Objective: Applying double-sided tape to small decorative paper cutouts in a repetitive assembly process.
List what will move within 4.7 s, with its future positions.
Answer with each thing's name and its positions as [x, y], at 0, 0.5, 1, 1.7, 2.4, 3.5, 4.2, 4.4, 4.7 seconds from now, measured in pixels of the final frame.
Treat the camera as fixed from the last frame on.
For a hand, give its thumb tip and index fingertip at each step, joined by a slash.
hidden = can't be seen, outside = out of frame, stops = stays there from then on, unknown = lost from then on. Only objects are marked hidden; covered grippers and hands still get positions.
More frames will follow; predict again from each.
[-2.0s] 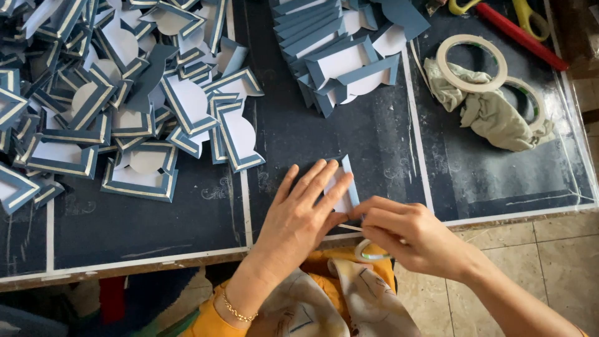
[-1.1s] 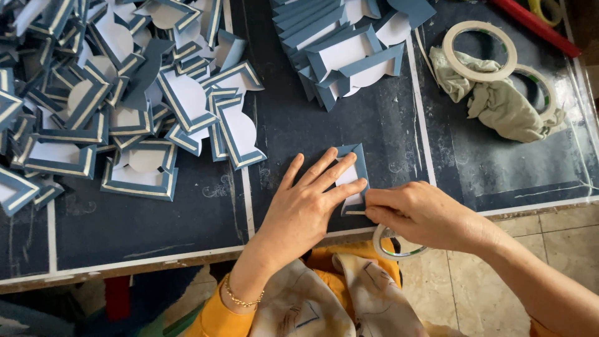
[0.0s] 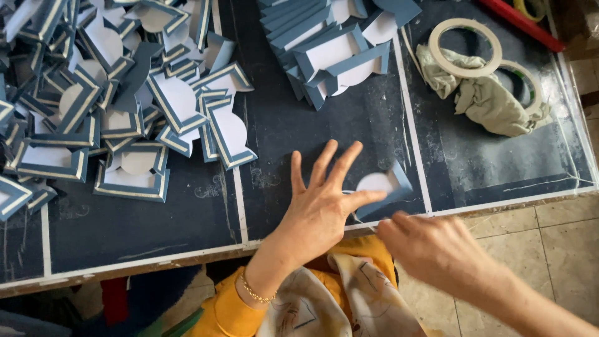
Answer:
roll of double-sided tape: [417, 235] [411, 235] [458, 222] [444, 226] [429, 230] [423, 221] [421, 222] [418, 227] [397, 230]
blue and white paper cutout: [379, 190] [382, 191] [384, 193] [352, 173] [359, 173] [236, 136] stops
blue and white paper cutout: [358, 72] [358, 72] [358, 72] [358, 72] [358, 72] [363, 68] [348, 168] [351, 166] [343, 169]
left hand: [336, 205]/[383, 197] [360, 213]/[370, 202] [359, 214]/[373, 200] [357, 192]/[350, 145] [359, 200]/[355, 156] [340, 90]/[343, 62] [359, 192]/[348, 144] [356, 194]/[364, 154] [345, 188]/[359, 165]
right hand: [405, 231]/[398, 240] [382, 210]/[392, 211] [418, 193]/[441, 200] [392, 220]/[388, 230] [388, 195]/[410, 203] [396, 182]/[402, 185] [403, 186]/[406, 195] [400, 194]/[407, 202] [361, 202]/[370, 207]

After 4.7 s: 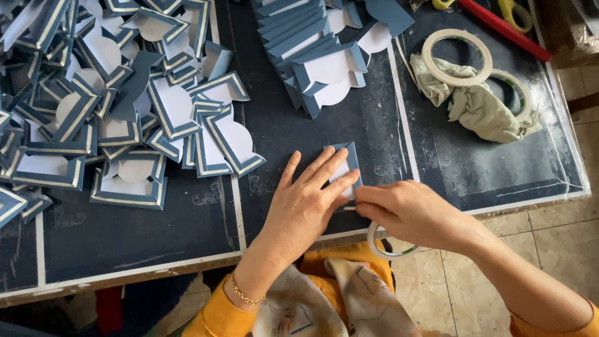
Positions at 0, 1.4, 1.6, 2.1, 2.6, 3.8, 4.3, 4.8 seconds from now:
roll of double-sided tape: [394, 236] [410, 243] [420, 238] [455, 224] [417, 248] [417, 236] [407, 233] [407, 231]
blue and white paper cutout: [341, 175] [378, 198] [378, 193] [383, 194] [368, 185] [349, 178] [312, 164] [257, 140]
blue and white paper cutout: [328, 67] [328, 67] [328, 67] [328, 67] [328, 67] [328, 67] [328, 67] [351, 81]
left hand: [343, 195]/[357, 172] [340, 208]/[384, 204] [361, 209]/[372, 201] [356, 214]/[372, 203] [343, 206]/[358, 188] [354, 205]/[354, 167] [317, 199]/[329, 166] [338, 105]/[350, 81]
right hand: [359, 208]/[368, 213] [388, 219]/[405, 223] [387, 209]/[402, 212] [415, 195]/[445, 203] [384, 207]/[397, 198] [382, 201]/[403, 205] [391, 208]/[403, 219] [387, 193]/[396, 199]

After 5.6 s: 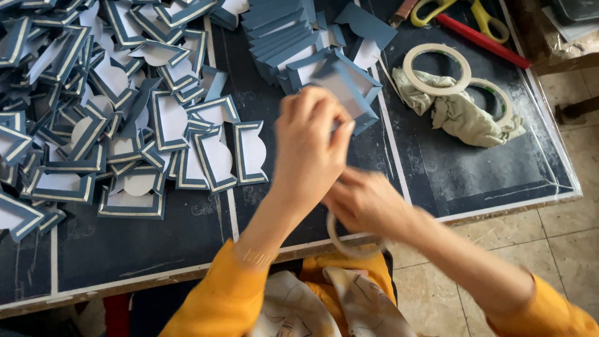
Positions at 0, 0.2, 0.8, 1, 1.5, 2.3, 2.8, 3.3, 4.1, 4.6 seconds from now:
roll of double-sided tape: [357, 230] [360, 177] [381, 238] [361, 241] [352, 247] [381, 238] [408, 237] [390, 244] [445, 221] [435, 227]
blue and white paper cutout: [335, 92] [312, 152] [325, 184] [324, 185] [325, 182] [318, 181] [322, 181] [364, 202] [367, 200] [351, 188]
left hand: [348, 127]/[338, 130] [322, 181]/[314, 187] [324, 208]/[336, 165] [329, 210]/[328, 155] [325, 210]/[332, 185] [324, 209]/[336, 186] [342, 208]/[338, 198] [324, 216]/[370, 207] [344, 220]/[351, 203] [326, 200]/[339, 183]
right hand: [329, 196]/[338, 197] [331, 134]/[337, 134] [359, 208]/[372, 220] [344, 221]/[348, 228] [345, 232]/[350, 236] [343, 209]/[355, 218] [371, 205]/[392, 212] [370, 226]/[382, 227] [406, 197]/[434, 205] [375, 223]/[372, 222]

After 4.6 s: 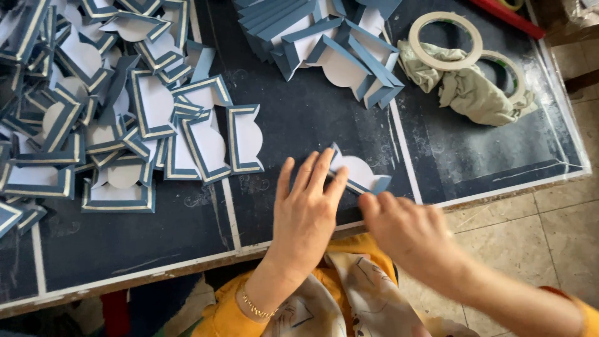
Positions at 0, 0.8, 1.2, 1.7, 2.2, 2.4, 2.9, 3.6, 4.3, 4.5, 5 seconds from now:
roll of double-sided tape: [444, 212] [428, 221] [422, 213] [423, 217] [439, 205] [436, 208] [439, 212] [381, 228] [395, 221] [393, 221] [419, 217]
blue and white paper cutout: [357, 174] [353, 170] [355, 169] [360, 170] [288, 151] [274, 141] [238, 114] stops
blue and white paper cutout: [341, 66] [341, 66] [341, 66] [341, 66] [341, 66] [341, 66] [327, 58] [336, 160] stops
left hand: [330, 188]/[343, 169] [355, 189]/[343, 153] [357, 196]/[345, 151] [368, 188]/[365, 165] [296, 164]/[299, 125] [239, 131]/[265, 71] [300, 20]/[307, 26] [346, 190]/[332, 141] [331, 179]/[350, 165] [330, 182]/[350, 164] [341, 191]/[351, 172]
right hand: [381, 209]/[378, 209] [384, 188]/[408, 193] [386, 184]/[407, 194] [387, 184]/[404, 190] [421, 167]/[439, 183] [415, 164]/[427, 178] [417, 165]/[431, 178] [365, 196]/[365, 204] [368, 189]/[360, 187] [358, 188]/[351, 188] [374, 182]/[389, 191]

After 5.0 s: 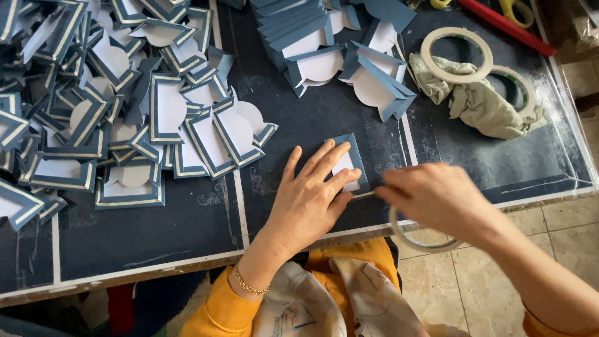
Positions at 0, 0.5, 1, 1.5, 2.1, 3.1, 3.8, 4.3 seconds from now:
roll of double-sided tape: [426, 223] [424, 228] [413, 239] [430, 229] [459, 227] [427, 229] [429, 219] [431, 212]
blue and white paper cutout: [346, 166] [346, 164] [381, 189] [378, 187] [381, 187] [354, 173] [356, 173] [217, 103]
left hand: [350, 195]/[361, 176] [362, 188]/[355, 180] [342, 195]/[379, 200] [354, 204]/[364, 189] [362, 209]/[385, 201] [359, 204]/[353, 161] [360, 193]/[364, 170] [314, 120]/[329, 107]
right hand: [382, 187]/[397, 197] [391, 185]/[408, 197] [380, 209]/[386, 207] [390, 204]/[407, 207] [412, 194]/[438, 203] [389, 192]/[408, 200] [387, 244]/[401, 259] [410, 166]/[422, 177]

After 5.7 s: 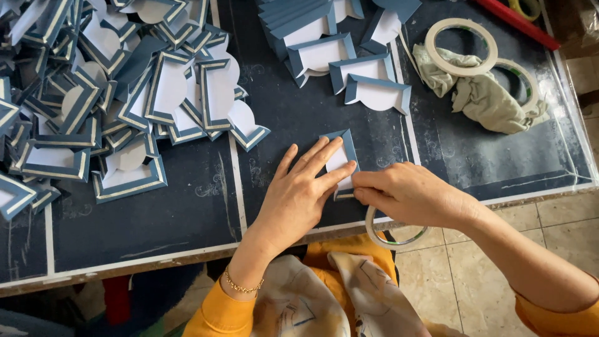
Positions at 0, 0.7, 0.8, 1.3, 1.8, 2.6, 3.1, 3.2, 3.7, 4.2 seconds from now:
roll of double-sided tape: [397, 222] [425, 223] [420, 227] [415, 231] [447, 221] [423, 257] [427, 228] [427, 228] [429, 228] [439, 214]
blue and white paper cutout: [339, 165] [339, 162] [342, 162] [379, 189] [380, 187] [358, 174] [358, 174] [360, 173] [362, 172] [326, 154]
left hand: [333, 187]/[354, 167] [357, 188]/[349, 184] [357, 188]/[352, 175] [350, 192]/[370, 191] [354, 206]/[361, 189] [358, 190]/[347, 153] [355, 194]/[362, 161] [353, 194]/[362, 161] [370, 197]/[368, 165] [309, 171]/[314, 138]
right hand: [361, 193]/[365, 197] [387, 186]/[411, 196] [389, 190]/[410, 197] [381, 204]/[393, 204] [411, 199]/[428, 207] [369, 224]/[361, 230] [391, 193]/[413, 203] [390, 193]/[412, 202] [393, 192]/[410, 199] [424, 184]/[432, 195]

